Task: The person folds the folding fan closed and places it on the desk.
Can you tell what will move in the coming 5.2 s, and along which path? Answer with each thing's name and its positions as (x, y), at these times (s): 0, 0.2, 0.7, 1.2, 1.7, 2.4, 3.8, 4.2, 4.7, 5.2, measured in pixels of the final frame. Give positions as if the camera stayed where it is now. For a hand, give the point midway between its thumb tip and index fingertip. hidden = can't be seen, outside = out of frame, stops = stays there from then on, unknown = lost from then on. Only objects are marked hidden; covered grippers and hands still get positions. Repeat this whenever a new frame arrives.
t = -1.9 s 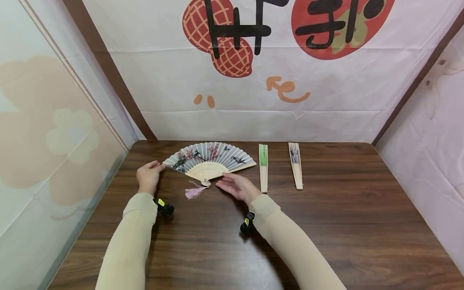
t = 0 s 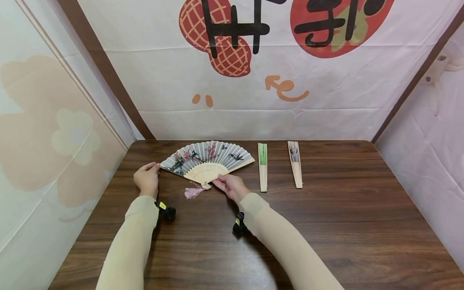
floral folding fan with pink tassel: (207, 161) (207, 161) (208, 163) (210, 163) (214, 164) (221, 165) (224, 167) stops
left hand: (148, 163) (149, 163) (152, 163) (155, 162) (157, 164) (182, 173) (191, 174) (192, 174) stops
right hand: (208, 176) (208, 176) (210, 179) (213, 180) (217, 184) (223, 185) (225, 188) stops

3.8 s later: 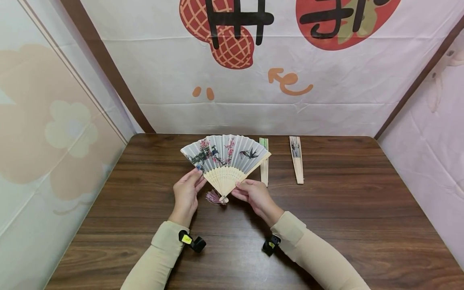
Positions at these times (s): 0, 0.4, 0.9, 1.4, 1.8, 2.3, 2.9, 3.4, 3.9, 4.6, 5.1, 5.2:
floral folding fan with pink tassel: (225, 163) (225, 163) (226, 164) (226, 165) (227, 167) (227, 167) (228, 168) (227, 169) (227, 170) (228, 172) stops
left hand: (191, 169) (193, 169) (195, 168) (196, 169) (198, 170) (200, 170) (202, 172) (202, 172) (204, 173) (204, 174) stops
right hand: (226, 184) (226, 184) (226, 186) (225, 187) (224, 188) (223, 189) (224, 191) (223, 190) (224, 191) (222, 194) stops

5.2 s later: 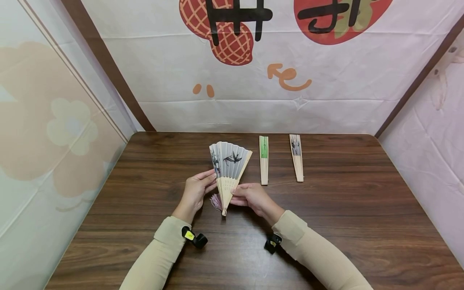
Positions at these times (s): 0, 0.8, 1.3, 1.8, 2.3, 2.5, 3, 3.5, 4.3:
left hand: (207, 172) (209, 173) (211, 173) (211, 174) (212, 175) (212, 175) (213, 176) (215, 176) (217, 177)

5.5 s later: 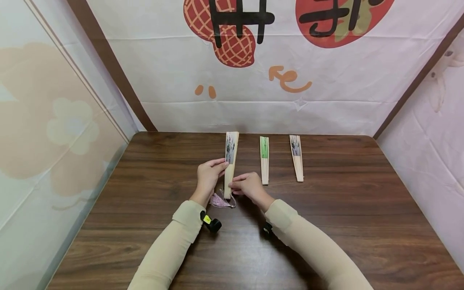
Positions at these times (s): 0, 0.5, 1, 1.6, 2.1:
floral folding fan with pink tassel: (231, 163) (232, 152) (231, 155) (232, 159) (231, 160)
right hand: (220, 183) (222, 169) stops

